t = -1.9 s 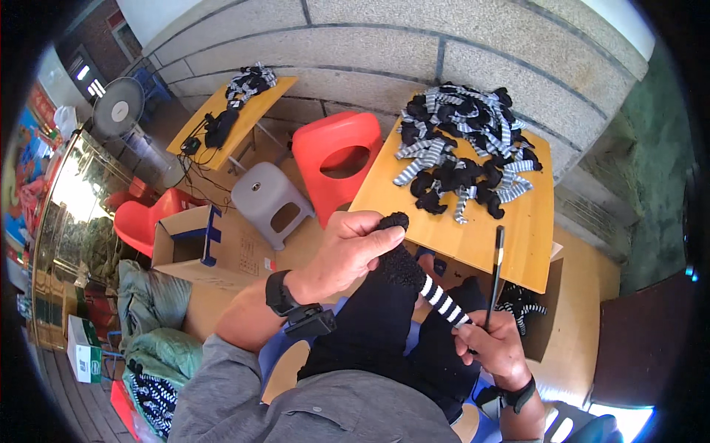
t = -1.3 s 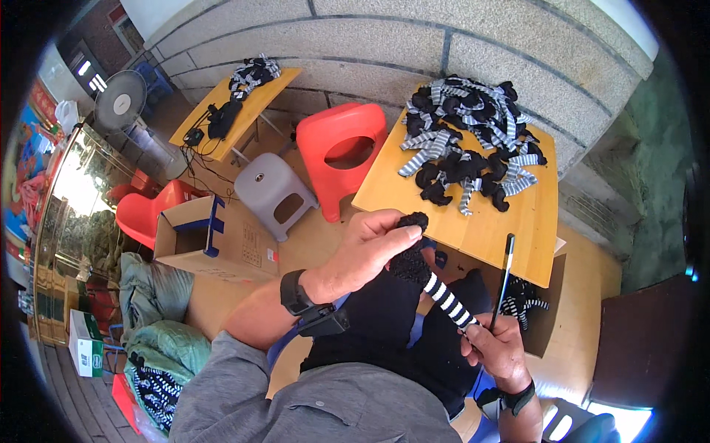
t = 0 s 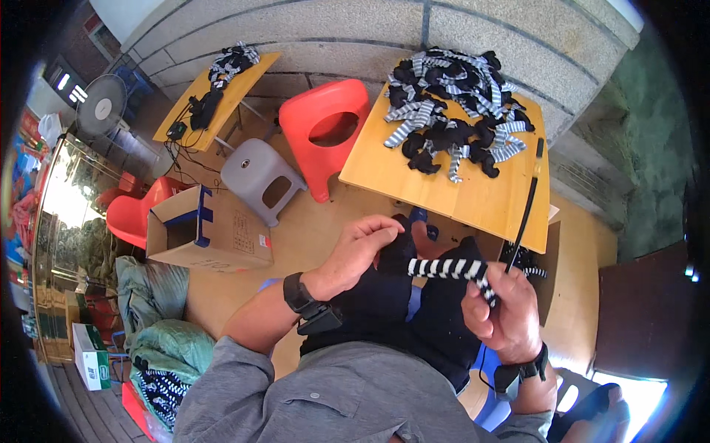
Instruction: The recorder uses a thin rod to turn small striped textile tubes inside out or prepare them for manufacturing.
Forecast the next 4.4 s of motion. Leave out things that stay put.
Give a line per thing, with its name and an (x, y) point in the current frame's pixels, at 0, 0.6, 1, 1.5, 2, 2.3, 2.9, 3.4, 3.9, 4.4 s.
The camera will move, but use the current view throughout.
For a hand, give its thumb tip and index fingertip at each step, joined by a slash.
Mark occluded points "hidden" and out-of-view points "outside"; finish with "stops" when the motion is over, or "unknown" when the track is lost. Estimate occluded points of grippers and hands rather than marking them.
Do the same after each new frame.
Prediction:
thin black rod with gold band: (525, 219) (503, 249) (510, 289) (494, 353) (391, 287) (418, 235) (425, 251) (461, 299) (428, 348) (421, 351)
striped fabric tube with black end: (435, 268) (427, 289) (407, 327) (384, 380) (393, 337) (403, 301) (328, 282) (296, 260) (290, 263) (328, 294)
left hand: (392, 231)/(400, 231) (411, 302)/(432, 261) (400, 341)/(413, 329) (374, 388)/(384, 372) (380, 332)/(390, 318) (371, 302)/(391, 329) (311, 276)/(337, 255) (264, 240)/(286, 229) (252, 241)/(278, 230) (315, 282)/(329, 266)
right hand: (496, 263)/(474, 291) (474, 282)/(445, 310) (459, 336)/(437, 337) (423, 402)/(420, 390) (418, 356)/(411, 348) (419, 307)/(413, 305) (400, 323)/(394, 316) (459, 357)/(450, 361) (450, 386)/(453, 382) (439, 378)/(444, 375)

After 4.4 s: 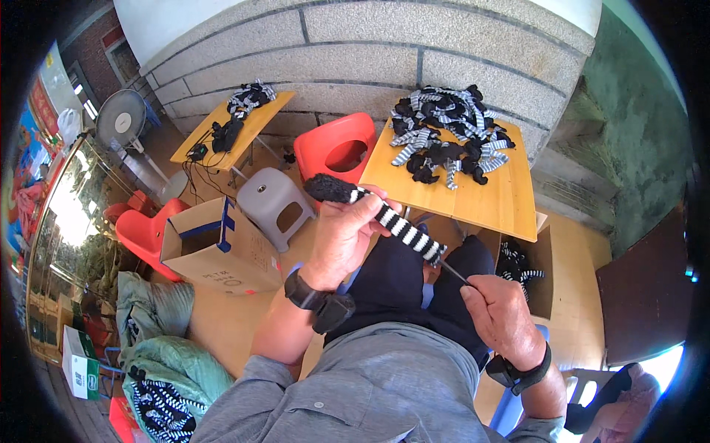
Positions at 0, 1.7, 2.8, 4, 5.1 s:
striped fabric tube with black end: (379, 213) (441, 262) (415, 249) (406, 268) (397, 258)
left hand: (371, 200)/(380, 191) (413, 257)/(411, 272) (363, 218)/(376, 205) (368, 242)/(380, 241) (363, 239)/(366, 255)
right hand: (470, 292)/(474, 293) (488, 310)/(483, 291) (460, 292)/(456, 288) (462, 311)/(452, 308) (446, 298)/(442, 290)

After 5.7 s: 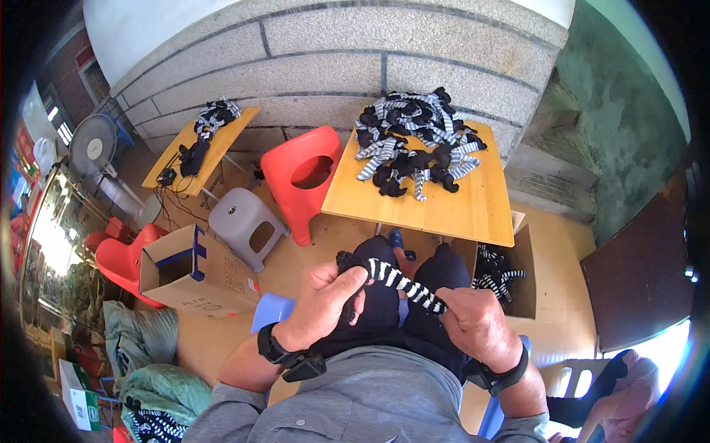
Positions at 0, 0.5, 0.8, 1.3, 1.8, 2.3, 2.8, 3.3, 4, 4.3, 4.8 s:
thin black rod with gold band: hidden hidden hidden (484, 254) (398, 266) (537, 240) (498, 206) (412, 176) (445, 141) (388, 191) (400, 199)
striped fabric tube with black end: (390, 277) (387, 250) (393, 239) (386, 226) (404, 279) (520, 259) hidden hidden hidden hidden hidden
striped fabric tube with black end: (419, 181) (419, 181) (419, 181) (419, 181) (419, 181) (419, 181) (419, 181) (419, 181) (435, 166) (392, 231) (392, 243)
left hand: (360, 271)/(368, 285) (362, 238)/(371, 251) (372, 221)/(375, 235) (366, 217)/(367, 227) (392, 274)/(390, 276) (386, 269)/(385, 275) (384, 271)/(381, 278) (379, 265)/(374, 268) (371, 255)/(373, 255) (374, 252)/(376, 238) (392, 250)/(391, 239)
right hand: (447, 313)/(439, 302) (426, 281)/(428, 279) (441, 273)/(433, 256) (500, 270)/(503, 268) (421, 292)/(416, 284) (528, 270)/(526, 275) (496, 227)/(497, 232) (418, 196)/(428, 196) (439, 162)/(438, 166) (396, 225)/(397, 228) (399, 234)/(401, 240)

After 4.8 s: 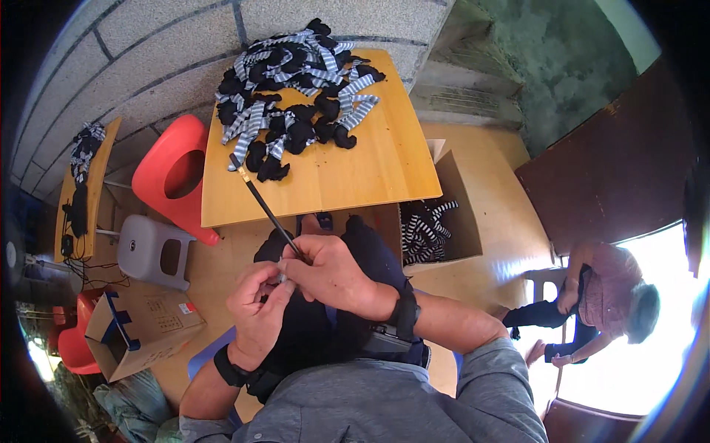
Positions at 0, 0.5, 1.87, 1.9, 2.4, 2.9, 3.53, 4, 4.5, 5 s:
thin black rod with gold band: (270, 215) (305, 204) (280, 235) (281, 233) (274, 294) (291, 218) (294, 219) (283, 239) (286, 229) (295, 229)
striped fabric tube with black end: (280, 281) (305, 273) (298, 288) (297, 289) (297, 284) (299, 275) (302, 280) (304, 282) (305, 277) (310, 275)
left hand: (284, 283)/(278, 271) (304, 287)/(300, 264) (284, 293)/(284, 271) (282, 293)/(281, 270) (289, 292)/(288, 278) (294, 294)/(294, 284) (295, 292)/(289, 278) (308, 289)/(306, 275) (305, 288)/(309, 283) (304, 290)/(299, 283)
right hand: (285, 266)/(289, 272) (313, 269)/(304, 267) (308, 295)/(302, 274) (308, 293)/(302, 273) (313, 303)/(299, 300) (307, 288)/(305, 276) (307, 289)/(308, 286) (304, 294)/(304, 291) (303, 290)/(306, 292) (313, 285)/(313, 282)

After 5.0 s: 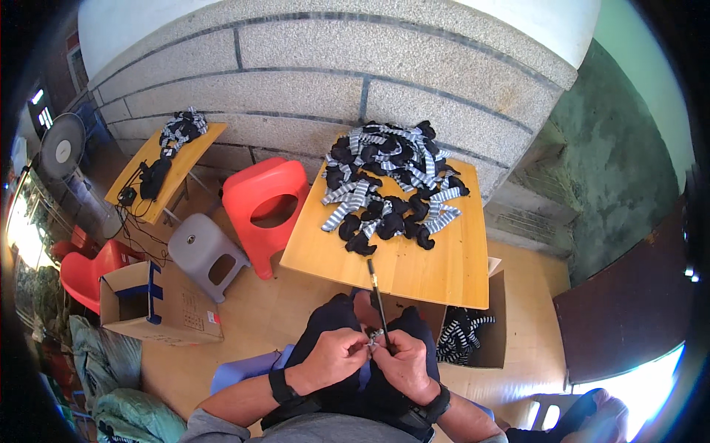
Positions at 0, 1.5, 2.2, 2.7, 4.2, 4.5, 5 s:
thin black rod with gold band: (378, 301) (385, 297) (392, 300) (395, 296) (383, 299) stops

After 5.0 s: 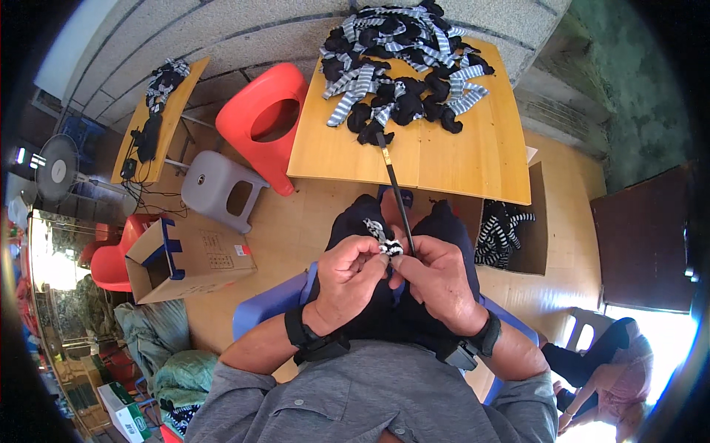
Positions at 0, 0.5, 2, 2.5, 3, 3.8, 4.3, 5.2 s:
thin black rod with gold band: (397, 196) (396, 197) (424, 195) (421, 200) (416, 207) (406, 194) (424, 193) (411, 198)
striped fabric tube with black end: (385, 241) (395, 246) (391, 260) (395, 261) (395, 266) (389, 256) stops
left hand: (381, 258)/(381, 252) (385, 261)/(384, 241) (378, 256)/(380, 251) (385, 259)/(387, 251) (382, 270)/(390, 268) (379, 257)/(387, 251) (379, 256)/(375, 222) (380, 254)/(371, 225)
right hand: (399, 257)/(393, 253) (406, 260)/(403, 252) (400, 258)/(402, 253) (406, 266)/(410, 251) (406, 262)/(404, 251) (399, 262)/(389, 260) (404, 257)/(403, 260) (394, 258)/(396, 259)

